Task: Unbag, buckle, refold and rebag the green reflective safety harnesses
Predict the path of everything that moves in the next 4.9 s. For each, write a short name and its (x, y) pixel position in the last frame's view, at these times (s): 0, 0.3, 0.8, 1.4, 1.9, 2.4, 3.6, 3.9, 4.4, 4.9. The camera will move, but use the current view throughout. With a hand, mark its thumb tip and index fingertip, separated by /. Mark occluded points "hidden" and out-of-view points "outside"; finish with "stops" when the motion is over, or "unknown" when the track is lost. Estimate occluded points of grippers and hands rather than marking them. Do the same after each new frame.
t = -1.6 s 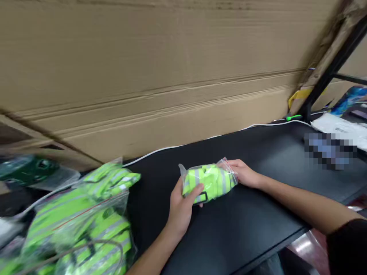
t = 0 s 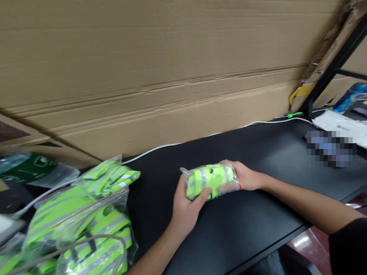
green reflective safety harness: (211, 181) (215, 182) (214, 182) (214, 181) (206, 176) (198, 195) (218, 180) (219, 180) (222, 176) (224, 175)
clear plastic zip bag: (210, 180) (217, 181) (215, 182) (214, 180) (204, 174) (195, 196) (208, 174) (209, 179) (208, 178) (197, 178)
left hand: (209, 186)/(198, 174) (218, 192)/(207, 175) (215, 189)/(207, 174) (210, 186)/(195, 175) (202, 179)/(201, 170) (195, 201)/(196, 185) (215, 193)/(207, 180) (202, 179)/(200, 168) (203, 176)/(204, 171) (185, 174)/(187, 170)
right hand: (222, 193)/(217, 178) (222, 194)/(211, 173) (220, 194)/(210, 171) (222, 189)/(214, 170) (214, 199)/(209, 174) (209, 229)/(206, 208) (236, 199)/(230, 192) (230, 196)/(227, 191) (227, 189)/(220, 177) (225, 180)/(223, 176)

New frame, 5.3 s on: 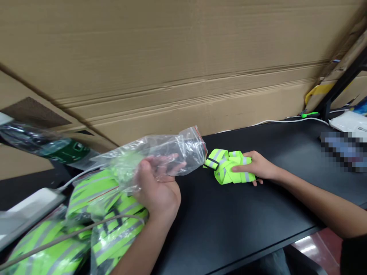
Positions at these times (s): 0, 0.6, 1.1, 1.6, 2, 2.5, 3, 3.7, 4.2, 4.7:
green reflective safety harness: (231, 167) (227, 175) (229, 173) (227, 171) (227, 172) (225, 167) (225, 171) (225, 170) (222, 160) (224, 167)
clear plastic zip bag: (158, 157) (218, 171) (257, 133) (264, 137) stops
left hand: (147, 159)/(152, 158) (208, 170)/(208, 172) (226, 187)/(215, 164) (225, 183)/(216, 162) (218, 188)/(209, 159) (220, 183)/(219, 165) (226, 193)/(220, 173) (225, 188)/(222, 170) (225, 187)/(218, 181) (224, 187)/(217, 163)
right hand: (231, 170)/(233, 169) (243, 158)/(235, 157) (270, 128)/(269, 131) (271, 138)/(266, 130) (238, 185)/(231, 163) (238, 175)/(232, 166) (235, 185)/(230, 162) (240, 191)/(232, 168) (235, 181)/(232, 176) (238, 189)/(234, 171)

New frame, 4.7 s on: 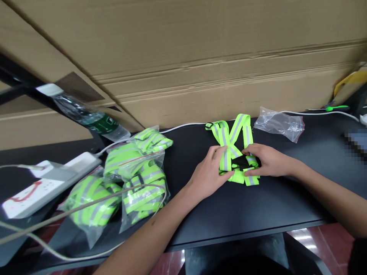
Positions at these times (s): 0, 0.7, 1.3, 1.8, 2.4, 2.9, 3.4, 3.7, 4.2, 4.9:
green reflective safety harness: (234, 151) (233, 148) (230, 145) (233, 144) (232, 142) (234, 141) (234, 146) (237, 148) (239, 155) (242, 169)
left hand: (231, 171)/(227, 148) (220, 158)/(216, 139) (227, 167)/(234, 157) (231, 165)/(235, 161) (235, 164)/(236, 150) (235, 161)/(240, 153) (229, 163)/(229, 160) (215, 159)/(211, 145) (215, 173)/(216, 168) (207, 212)/(213, 198)
right hand: (245, 174)/(243, 157) (244, 162)/(240, 154) (241, 169)/(242, 165) (241, 165)/(244, 162) (242, 163)/(237, 151) (241, 166)/(239, 153) (245, 160)/(245, 153) (263, 140)/(258, 140) (266, 159)/(273, 148) (286, 187)/(294, 183)

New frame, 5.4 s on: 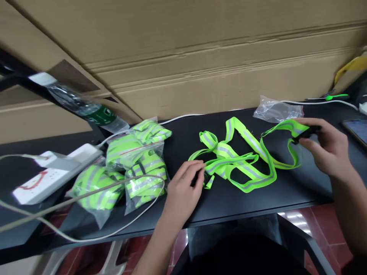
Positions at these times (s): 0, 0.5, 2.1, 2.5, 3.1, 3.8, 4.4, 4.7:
green reflective safety harness: (241, 159) (242, 167) (242, 160) (234, 162) (233, 166) (235, 154) (233, 153) (236, 153)
left hand: (202, 172)/(207, 168) (214, 181)/(213, 169) unknown
right hand: (298, 141)/(296, 128) (259, 130)/(255, 121) (241, 115)/(246, 114) (255, 103)/(257, 101) (214, 156)/(201, 147) (219, 110)/(214, 99) (273, 166)/(276, 158) (292, 152)/(296, 156)

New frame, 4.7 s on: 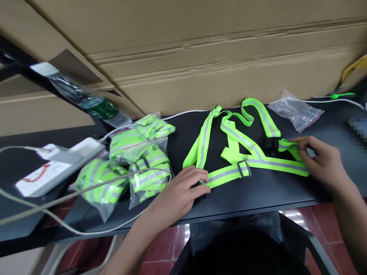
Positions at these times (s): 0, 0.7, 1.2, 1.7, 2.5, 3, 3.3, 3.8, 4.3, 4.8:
left hand: (192, 187)/(209, 194) (206, 182)/(209, 162) (193, 167)/(188, 142) (184, 164)/(182, 144) (218, 187)/(215, 162) (222, 175)/(223, 151) (204, 173)/(207, 169) (203, 195)/(200, 179) (204, 186)/(197, 167) (212, 183)/(209, 160)
right hand: (297, 150)/(301, 154) (273, 153)/(263, 139) (293, 134)/(287, 126) unknown

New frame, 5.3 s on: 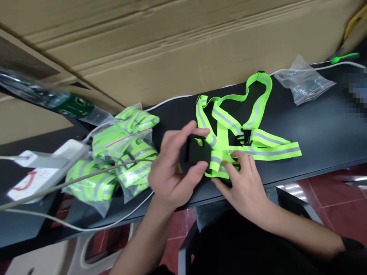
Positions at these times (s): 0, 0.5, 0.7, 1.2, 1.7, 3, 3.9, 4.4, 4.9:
green reflective safety harness: (235, 131) (227, 133) (224, 133) (225, 138) (228, 138) (232, 129) (233, 131) (226, 130) (223, 133)
left hand: (204, 159)/(195, 122) (258, 178)/(262, 141) (245, 171)/(244, 146) (211, 166)/(208, 140) (195, 169)/(202, 149) (210, 163)/(202, 145) (171, 158)/(178, 145) (130, 192)/(143, 167) (138, 187)/(135, 178)
right hand: (217, 176)/(220, 167) (172, 196)/(163, 186) (199, 188)/(183, 189) (248, 165)/(243, 154) (287, 160)/(273, 151) (218, 141)/(222, 156) (201, 159)/(204, 144) (216, 134)/(215, 129) (199, 172)/(197, 159)

